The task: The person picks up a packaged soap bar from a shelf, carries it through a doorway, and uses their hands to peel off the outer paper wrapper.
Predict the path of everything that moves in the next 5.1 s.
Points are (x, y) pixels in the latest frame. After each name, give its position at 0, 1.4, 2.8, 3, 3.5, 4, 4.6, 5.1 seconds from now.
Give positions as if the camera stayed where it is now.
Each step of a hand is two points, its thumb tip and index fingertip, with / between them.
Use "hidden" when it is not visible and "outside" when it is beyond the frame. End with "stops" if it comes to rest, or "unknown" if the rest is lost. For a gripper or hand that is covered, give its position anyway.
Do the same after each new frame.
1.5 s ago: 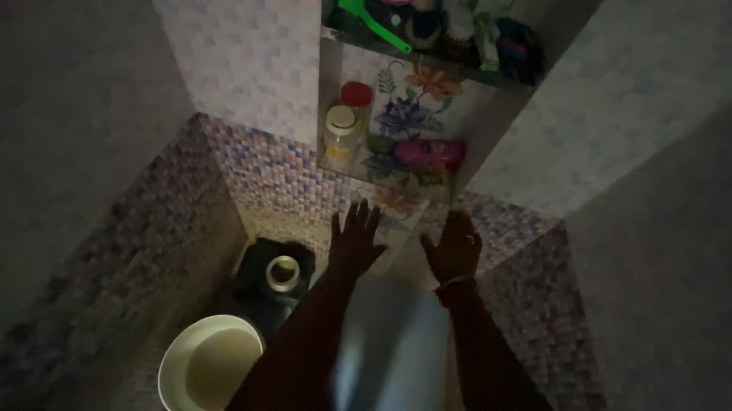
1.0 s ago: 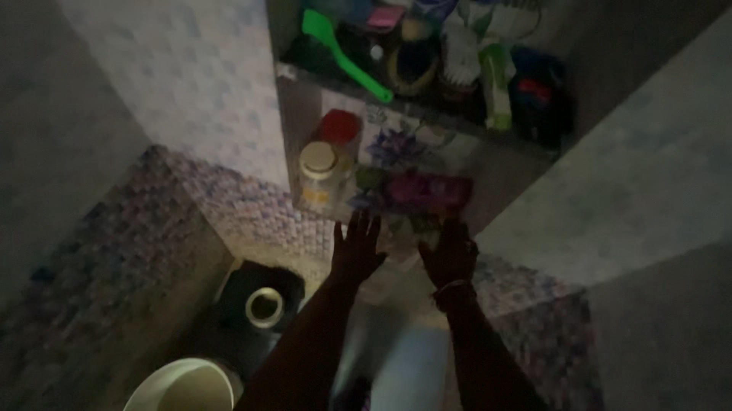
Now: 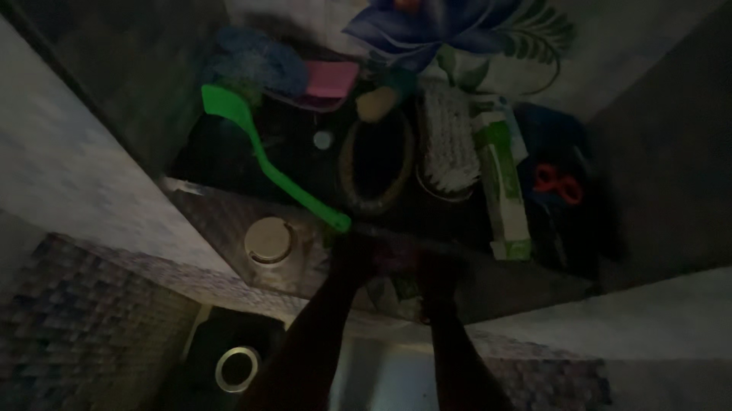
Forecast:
orange packaged soap bar: hidden hidden (333, 311) (299, 371) outside outside hidden hidden
left hand: (380, 258)/(373, 241) (358, 252)/(352, 242) (335, 333)/(316, 311) (321, 385)/(304, 373) outside outside unknown
right hand: (421, 265)/(430, 258) (405, 265)/(410, 253) (329, 303)/(327, 292) (288, 362)/(296, 347) outside outside unknown

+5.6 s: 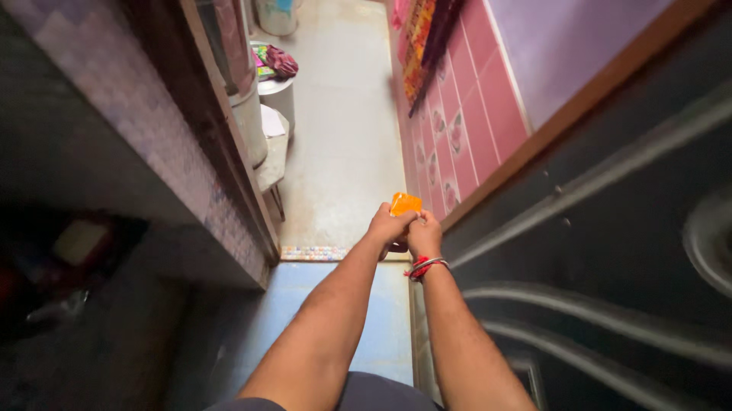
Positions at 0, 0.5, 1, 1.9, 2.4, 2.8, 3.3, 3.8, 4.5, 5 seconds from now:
orange packaged soap bar: (405, 209) (375, 106) (378, 54) outside outside outside outside outside outside outside
left hand: (417, 214)/(402, 210) (383, 104)/(370, 106) (384, 51)/(372, 57) outside outside outside outside outside outside outside
right hand: (413, 216)/(411, 211) (380, 116)/(382, 115) (383, 68)/(382, 67) outside outside outside outside outside outside outside

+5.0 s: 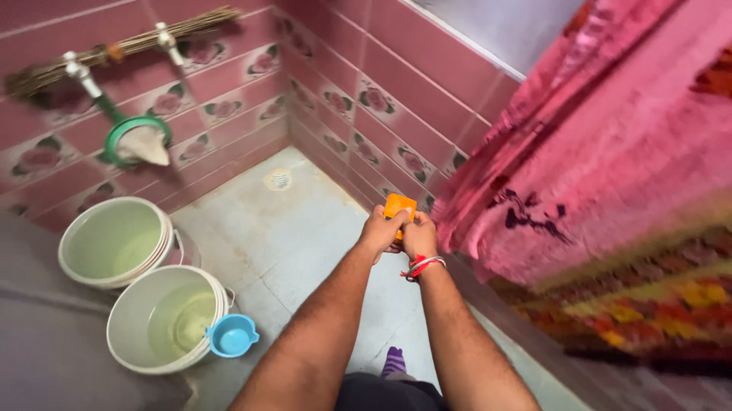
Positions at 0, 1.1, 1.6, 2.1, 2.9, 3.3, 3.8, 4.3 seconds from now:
orange packaged soap bar: (399, 211) (475, 369) outside outside (447, 407) (453, 406) (465, 409) (480, 375)
red checked cloth: outside outside outside outside outside outside outside (497, 394)
left hand: (407, 210)/(394, 214) (487, 365)/(474, 364) outside (472, 408)/(461, 410) (461, 403)/(444, 392) (466, 400)/(454, 403) (477, 402)/(467, 402) (492, 363)/(483, 368)
right hand: (404, 217)/(405, 213) outside outside outside outside outside outside outside

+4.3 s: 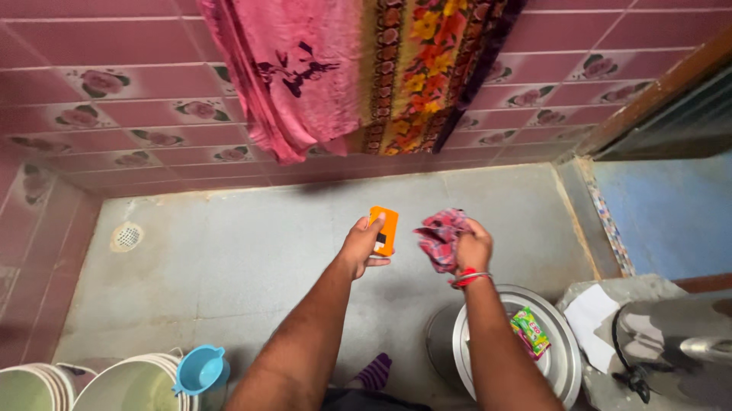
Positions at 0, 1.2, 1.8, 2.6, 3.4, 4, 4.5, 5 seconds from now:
orange packaged soap bar: (383, 231) (325, 179) (328, 181) (337, 173) (335, 168) (340, 174) (334, 169) (332, 166)
red checked cloth: (443, 237) (335, 174) (340, 174) (349, 168) (358, 171) (367, 172) (364, 171) (359, 170)
left hand: (382, 215)/(385, 225) (309, 159)/(342, 167) (313, 161)/(345, 169) (321, 148)/(350, 157) (311, 149)/(343, 156) (317, 148)/(349, 157) (311, 145)/(347, 149) (313, 141)/(348, 146)
right hand: (464, 232)/(456, 220) (324, 177)/(321, 155) (319, 179)/(319, 155) (328, 168)/(324, 145) (328, 178)/(322, 156) (341, 163)/(332, 145) (332, 167)/(320, 149) (326, 175)/(314, 149)

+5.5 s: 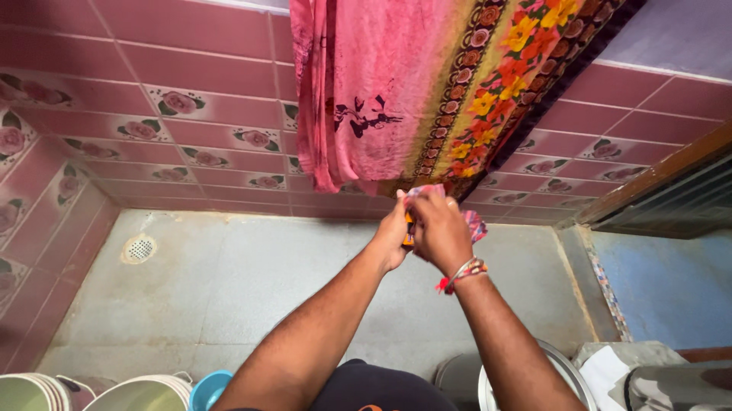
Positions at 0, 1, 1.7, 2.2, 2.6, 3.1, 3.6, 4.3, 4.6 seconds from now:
orange packaged soap bar: (408, 226) (414, 210) (416, 208) (413, 205) (416, 200) (415, 197) (412, 199) (415, 209) (414, 207)
red checked cloth: (440, 210) (455, 227) (458, 231) (455, 233) (450, 222) (450, 227) (454, 235) (458, 227) (456, 229)
left hand: (400, 191)/(425, 200) (396, 194)/(423, 197) (395, 190)/(424, 195) (391, 187)/(419, 192) (396, 185)/(424, 191) (393, 185)/(419, 190) stops
right hand: (419, 221)/(410, 204) (423, 227)/(415, 210) (426, 226)/(419, 207) (423, 233)/(415, 215) (418, 229)/(408, 210) (420, 231)/(412, 212) (423, 237)/(415, 217) (437, 208)/(429, 193) (433, 220)/(427, 204)

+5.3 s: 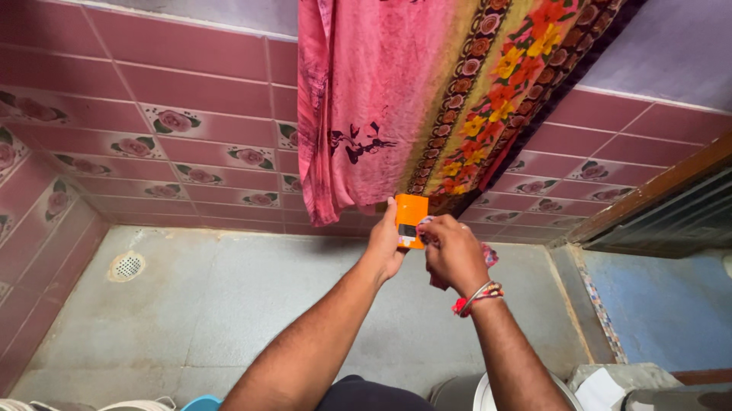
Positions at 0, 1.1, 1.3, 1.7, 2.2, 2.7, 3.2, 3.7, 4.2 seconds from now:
red checked cloth: (455, 250) (465, 240) (466, 239) (470, 236) (471, 239) (469, 232) stops
right hand: (430, 242)/(421, 228) (440, 232)/(429, 217) (440, 235)/(427, 222) (433, 237)/(422, 228) (437, 231)/(429, 215) (437, 226)/(427, 216) (430, 238)/(418, 221) (430, 221)/(421, 206) (434, 226)/(425, 215)

